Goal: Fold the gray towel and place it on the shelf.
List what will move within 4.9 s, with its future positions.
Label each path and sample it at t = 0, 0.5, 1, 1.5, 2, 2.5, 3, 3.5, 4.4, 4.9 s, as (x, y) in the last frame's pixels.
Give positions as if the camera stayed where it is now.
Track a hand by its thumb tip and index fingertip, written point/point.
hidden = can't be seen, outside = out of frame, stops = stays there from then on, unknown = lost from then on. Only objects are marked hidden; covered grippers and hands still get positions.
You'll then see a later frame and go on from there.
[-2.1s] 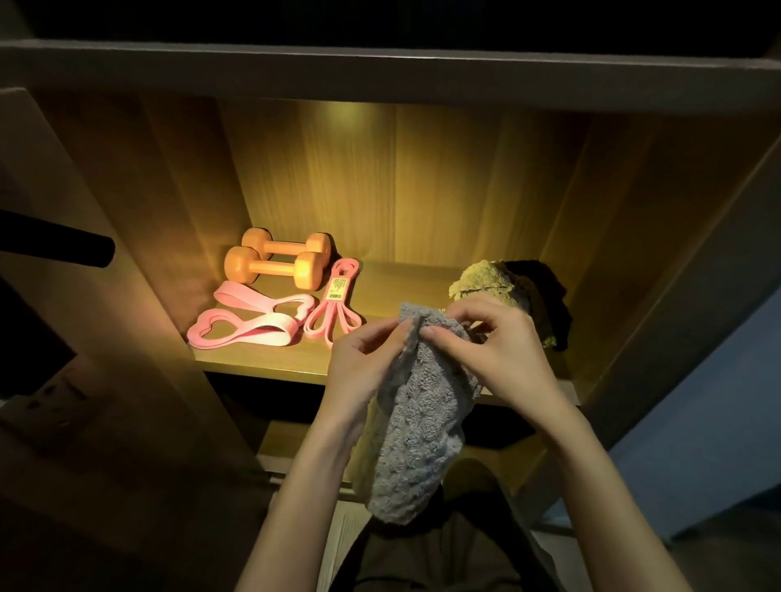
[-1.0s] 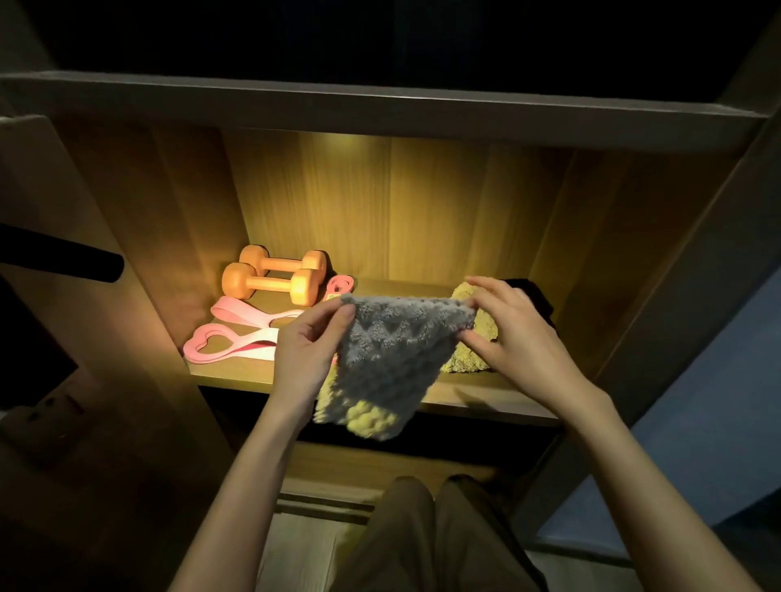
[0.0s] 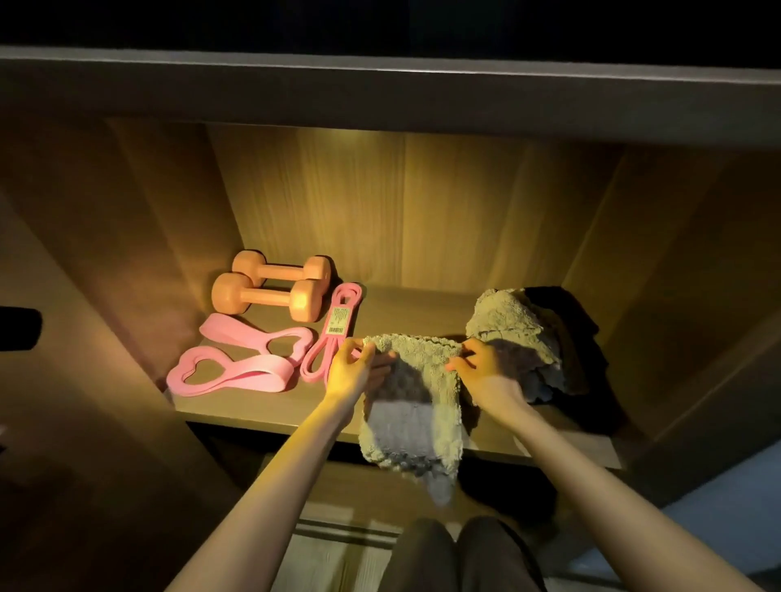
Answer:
gray textured towel: (412, 405) (443, 395) (442, 387) (432, 377) (433, 382) (427, 393) stops
left hand: (376, 344)/(373, 349) (422, 366)/(412, 328) (431, 391)/(428, 354) (435, 473)/(427, 390) (391, 439)/(406, 415) (391, 410)/(384, 433) (386, 413)/(376, 437) (396, 456)/(407, 420) (387, 404)/(381, 424) (401, 418)/(415, 402)
right hand: (451, 356)/(455, 351) (496, 355)/(487, 333) (487, 382)/(472, 358) (464, 458)/(453, 400) (482, 450)/(464, 421) (481, 406)/(486, 430) (471, 409)/(480, 411) (485, 449)/(458, 411) (463, 403)/(476, 416) (472, 422)/(433, 395)

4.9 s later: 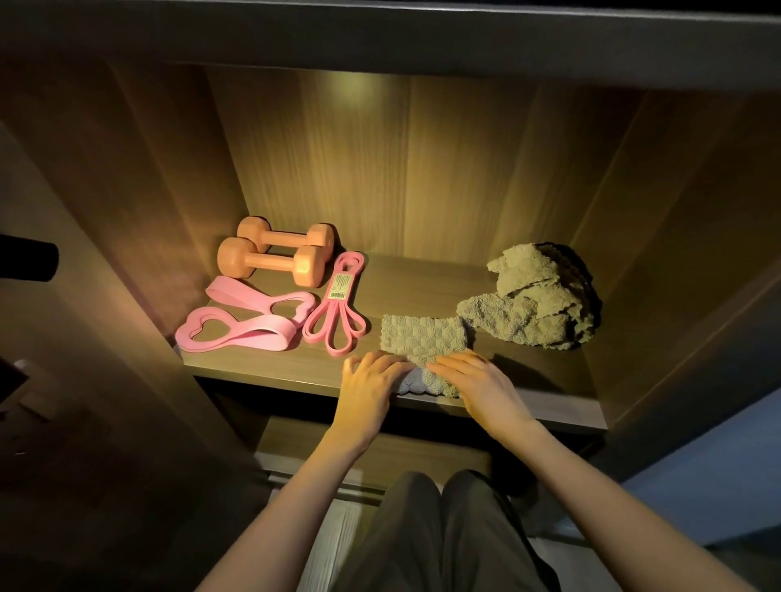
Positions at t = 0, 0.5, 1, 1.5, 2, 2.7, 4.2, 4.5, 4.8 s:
gray textured towel: (425, 352) (426, 374) (429, 370) (427, 358) (419, 354) (404, 267) (427, 263) stops
gray textured towel: (528, 269) (528, 269) (528, 269) (528, 269) (528, 269) (528, 269) (525, 272) (522, 262) (510, 314)
left hand: (398, 376)/(412, 362) (381, 407)/(396, 386) (390, 356)/(376, 384) (388, 345)/(376, 357) (371, 366)/(373, 347) (385, 362)/(385, 342) (403, 363)/(395, 338) (436, 351)/(414, 308) (506, 300)/(488, 253)
right hand: (466, 382)/(429, 356) (463, 419)/(441, 378) (456, 359)/(472, 347) (456, 353)/(460, 328) (425, 382)/(408, 344) (438, 292)/(408, 263) (538, 265)/(534, 263) (549, 228)/(551, 221) (521, 269)/(518, 259)

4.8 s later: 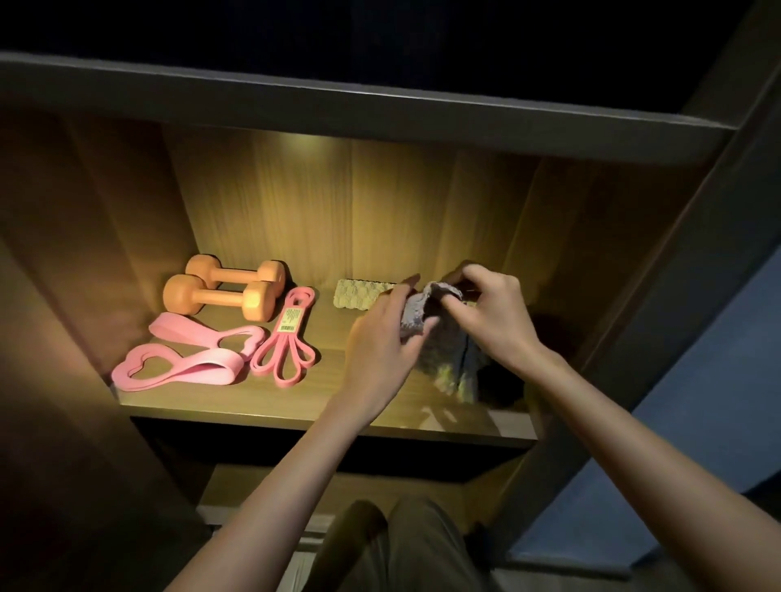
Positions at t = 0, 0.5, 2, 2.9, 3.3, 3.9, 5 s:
gray textured towel: (442, 336) (387, 382) (378, 401) (365, 399) (361, 381) (389, 288) (390, 369)
left hand: (432, 320)/(415, 280) (360, 296)/(372, 295) (371, 311)/(371, 319) (356, 307)/(366, 313) (309, 292)/(324, 297) (338, 241)/(344, 235) (343, 385)/(344, 394)
right hand: (442, 293)/(440, 285) (444, 333)/(439, 330) (371, 343)/(390, 351) (381, 360)/(391, 341) (419, 336)/(425, 331) (450, 259)/(444, 241) (429, 397)/(432, 405)

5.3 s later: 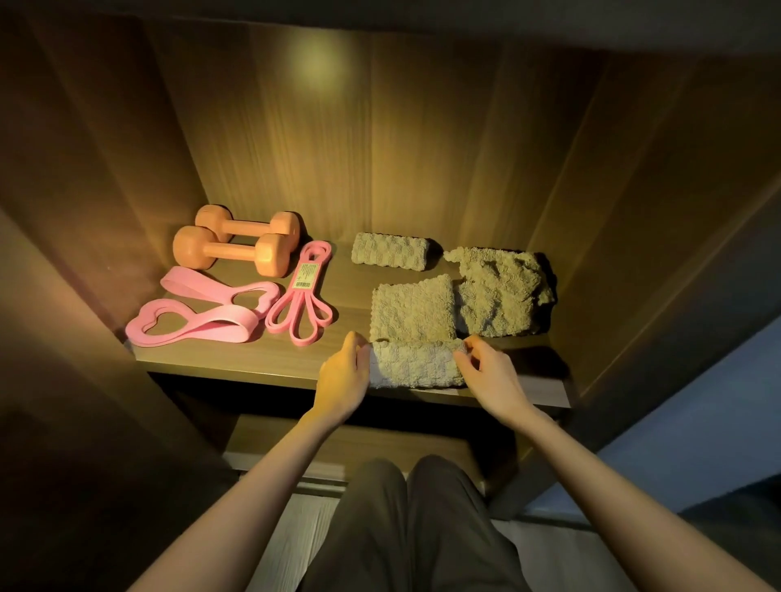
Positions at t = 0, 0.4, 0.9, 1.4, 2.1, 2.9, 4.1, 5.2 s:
gray textured towel: (415, 334) (416, 324) (414, 338) (414, 336) (418, 347) (416, 348) (393, 356) (381, 292)
left hand: (367, 344)/(365, 350) (368, 327)/(373, 328) (366, 345)/(366, 348) (385, 360)/(394, 353) (379, 379)/(374, 369) (388, 363)/(409, 345) (358, 348)/(347, 332) (354, 298)/(364, 271)
right hand: (456, 350)/(455, 345) (460, 340)/(459, 331) (456, 347)/(460, 349) (455, 364)/(431, 344) (451, 378)/(442, 369) (454, 363)/(434, 342) (423, 344)/(424, 334) (415, 312)/(392, 286)

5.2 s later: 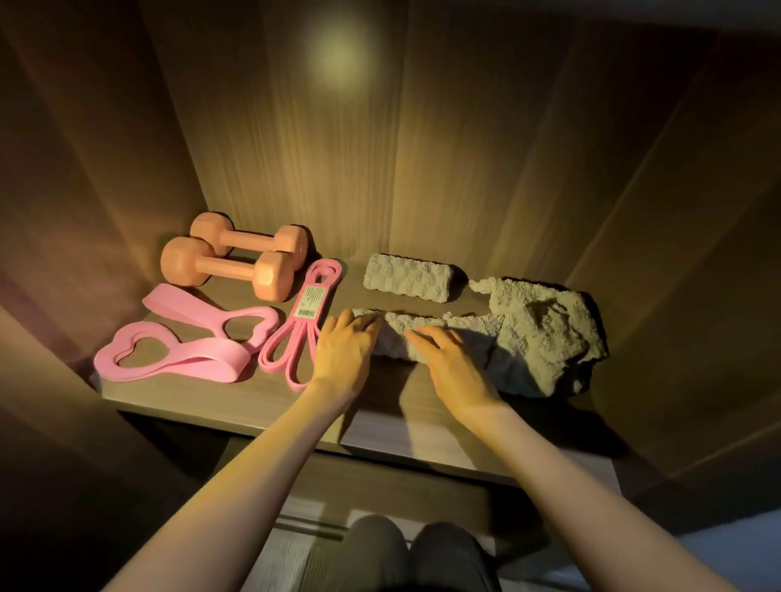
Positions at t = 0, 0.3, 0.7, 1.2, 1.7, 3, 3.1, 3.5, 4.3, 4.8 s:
gray textured towel: (398, 336) (396, 312) (408, 308) (409, 299) (406, 309) stops
gray textured towel: (519, 348) (519, 348) (519, 348) (519, 348) (505, 364) (486, 494) (471, 509) (442, 510) (463, 477) (459, 549)
left hand: (366, 336)/(378, 304) (378, 346)/(406, 301) (390, 329)/(414, 299) (394, 320)/(413, 288) (472, 362)/(485, 329) (491, 437)/(488, 329) (477, 443)/(484, 361) (432, 430)/(453, 414) (361, 400)/(342, 408) (433, 399)/(407, 387)
right hand: (436, 357)/(410, 324) (448, 346)/(423, 307) (466, 354)/(440, 313) (449, 348)/(434, 303) (532, 388)/(519, 357) (518, 423)/(544, 398) (529, 439)/(543, 407) (516, 474)/(536, 474) (600, 392)/(596, 400) (503, 467)/(484, 419)

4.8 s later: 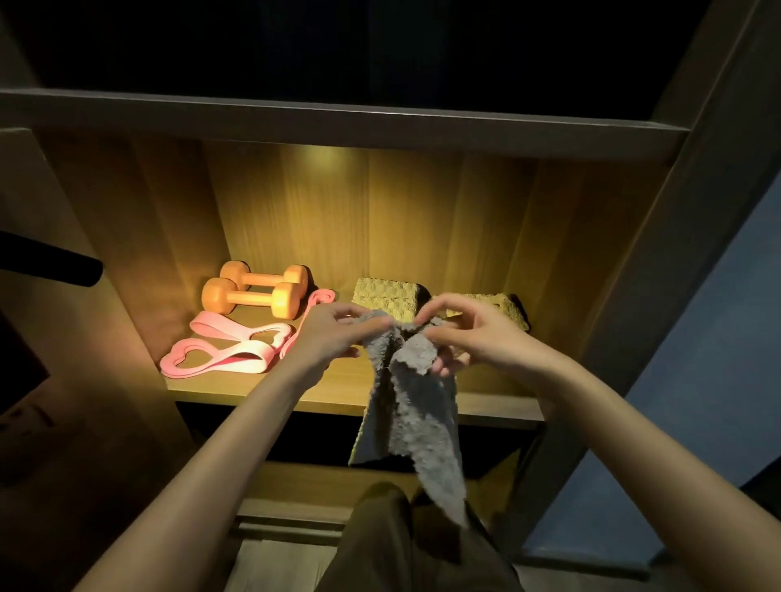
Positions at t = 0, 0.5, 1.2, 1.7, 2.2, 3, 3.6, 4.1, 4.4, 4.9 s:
gray textured towel: (415, 403) (410, 373) (406, 383) (383, 372) (411, 368) (434, 369) (446, 379) stops
left hand: (392, 319)/(380, 322) (400, 308)/(401, 296) (398, 317)/(409, 308) (340, 295)/(355, 293) (367, 279)/(371, 281) (393, 399)/(394, 403) (410, 383)/(407, 391) (425, 406)/(436, 397) (415, 432)/(430, 400) (419, 376)/(409, 392)
right hand: (424, 335)/(415, 318) (410, 321)/(411, 316) (406, 312)/(413, 313) (430, 331)/(439, 326) (456, 292)/(457, 285) (476, 414)/(460, 406) (481, 398)/(483, 390) (481, 413)/(465, 394) (480, 430)/(458, 393) (477, 381)/(479, 370)

